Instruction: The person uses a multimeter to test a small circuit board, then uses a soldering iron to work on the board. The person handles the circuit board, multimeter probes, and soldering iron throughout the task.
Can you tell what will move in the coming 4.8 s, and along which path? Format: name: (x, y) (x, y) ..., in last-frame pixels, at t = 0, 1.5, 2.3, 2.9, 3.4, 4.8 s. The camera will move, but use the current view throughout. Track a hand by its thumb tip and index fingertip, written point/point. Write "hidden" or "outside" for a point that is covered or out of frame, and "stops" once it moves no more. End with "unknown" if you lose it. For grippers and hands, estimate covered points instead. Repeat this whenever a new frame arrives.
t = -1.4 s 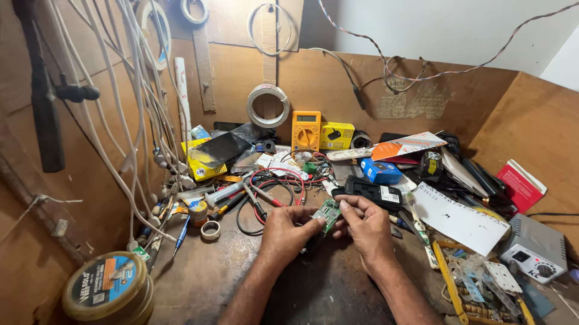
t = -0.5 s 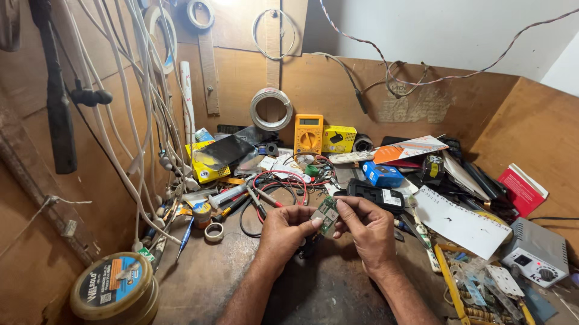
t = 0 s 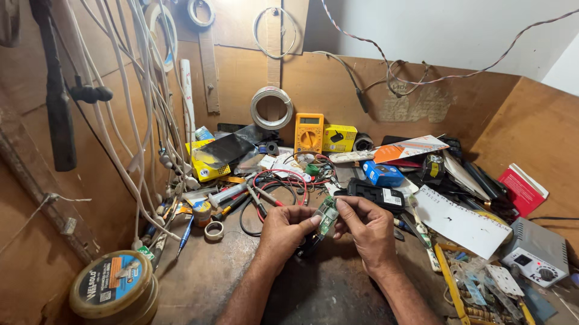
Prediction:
small green phone circuit board: (323, 222) (323, 214) (323, 215) (320, 227) (321, 230) (314, 237)
left hand: (319, 218)/(320, 216) (325, 230)/(316, 207) (323, 231)/(315, 207) (324, 238)/(317, 201) (334, 233)/(323, 199) (462, 296)/(466, 253)
right hand: (340, 205)/(334, 201) (345, 201)/(335, 202) (345, 202)/(336, 203) (354, 199)/(356, 194) (357, 203)/(359, 198) outside

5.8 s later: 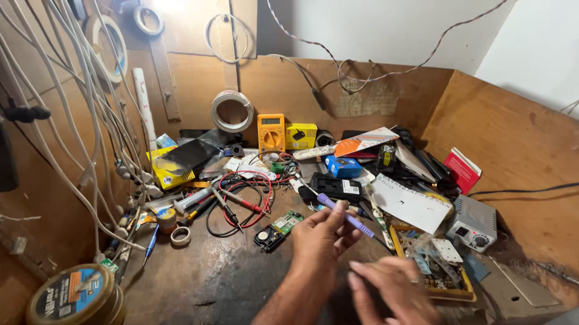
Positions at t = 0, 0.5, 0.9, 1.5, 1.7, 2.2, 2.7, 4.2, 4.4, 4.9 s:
small green phone circuit board: (279, 231) (279, 231) (288, 219) (289, 219) (289, 220) (283, 226) (283, 226) (283, 226) (283, 226) (287, 221)
purple-handled soldering iron: (339, 212) (341, 205) (338, 204) (342, 206) (347, 204) (355, 206) (356, 205) (354, 205) (356, 200) (348, 201)
left hand: (341, 203)/(350, 209) (347, 211)/(358, 216) (294, 220)/(285, 204) (293, 226)/(287, 206) (296, 227)/(288, 204) (488, 248)/(486, 246) (487, 264)/(485, 250) (479, 255)/(476, 234) (464, 224)/(460, 208) (282, 215)/(282, 198)
right hand: (359, 276)/(363, 260) (365, 218)/(357, 203) (333, 204)/(331, 197) (333, 202)/(325, 196) (337, 197)/(330, 190) (338, 193)/(332, 186) (336, 193)/(333, 186) (339, 195)/(338, 188) (340, 193)/(337, 188) (330, 196)/(333, 189)

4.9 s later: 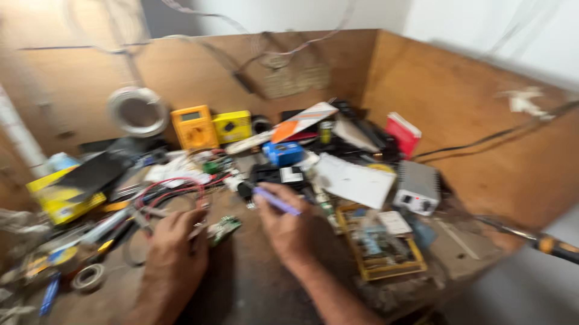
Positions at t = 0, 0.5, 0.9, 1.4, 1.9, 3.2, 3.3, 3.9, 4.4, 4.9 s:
small green phone circuit board: (215, 233) (216, 234) (202, 247) (202, 247) (202, 247) (214, 227) (212, 223) (206, 217) (209, 209) (207, 208)
purple-handled soldering iron: (273, 200) (282, 207) (273, 201) (284, 206) (284, 207) (278, 211) (279, 210) (269, 207) (267, 206) (274, 205)
left hand: (204, 230)/(201, 211) (219, 241)/(202, 222) (357, 220)/(358, 216) (430, 226)/(428, 218) (436, 231)/(423, 212) (226, 232)/(210, 211) (221, 229)/(207, 210) (220, 222)/(198, 198) (223, 216)/(203, 193) (212, 218)/(201, 198)
right hand: (257, 196)/(261, 187) (261, 203)/(261, 205) (253, 205)/(263, 202) (264, 197)/(268, 198) (263, 197)/(267, 199) (252, 209)/(253, 203) (252, 209)/(253, 202) (241, 202)/(242, 197) (243, 203)/(246, 199) (250, 198)/(252, 194)

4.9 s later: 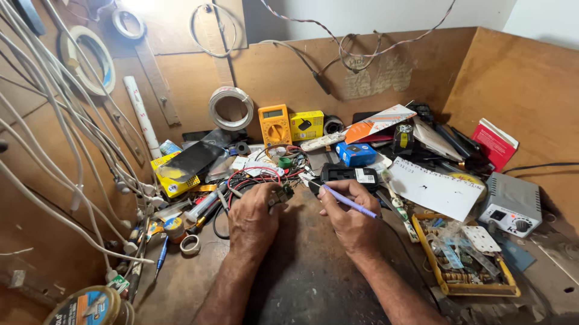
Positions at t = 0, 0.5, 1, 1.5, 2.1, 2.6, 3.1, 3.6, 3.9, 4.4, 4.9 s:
purple-handled soldering iron: (345, 199) (341, 202) (341, 200) (360, 186) (351, 192) (337, 203) (329, 208) (327, 209) (326, 209) stops
left hand: (284, 205)/(276, 186) (275, 202)/(282, 181) (286, 210)/(278, 187) (276, 193)/(276, 179) (285, 208)/(273, 176) (275, 204)/(275, 181) (277, 209)/(275, 183) (281, 211)/(278, 185) stops
right hand: (322, 190)/(324, 186) (318, 195)/(321, 190) (321, 193)/(323, 189) (343, 179)/(343, 174) (336, 183)/(333, 179) (316, 197)/(318, 192) (309, 202)/(313, 197) (307, 204)/(310, 200) (306, 204)/(309, 200) stops

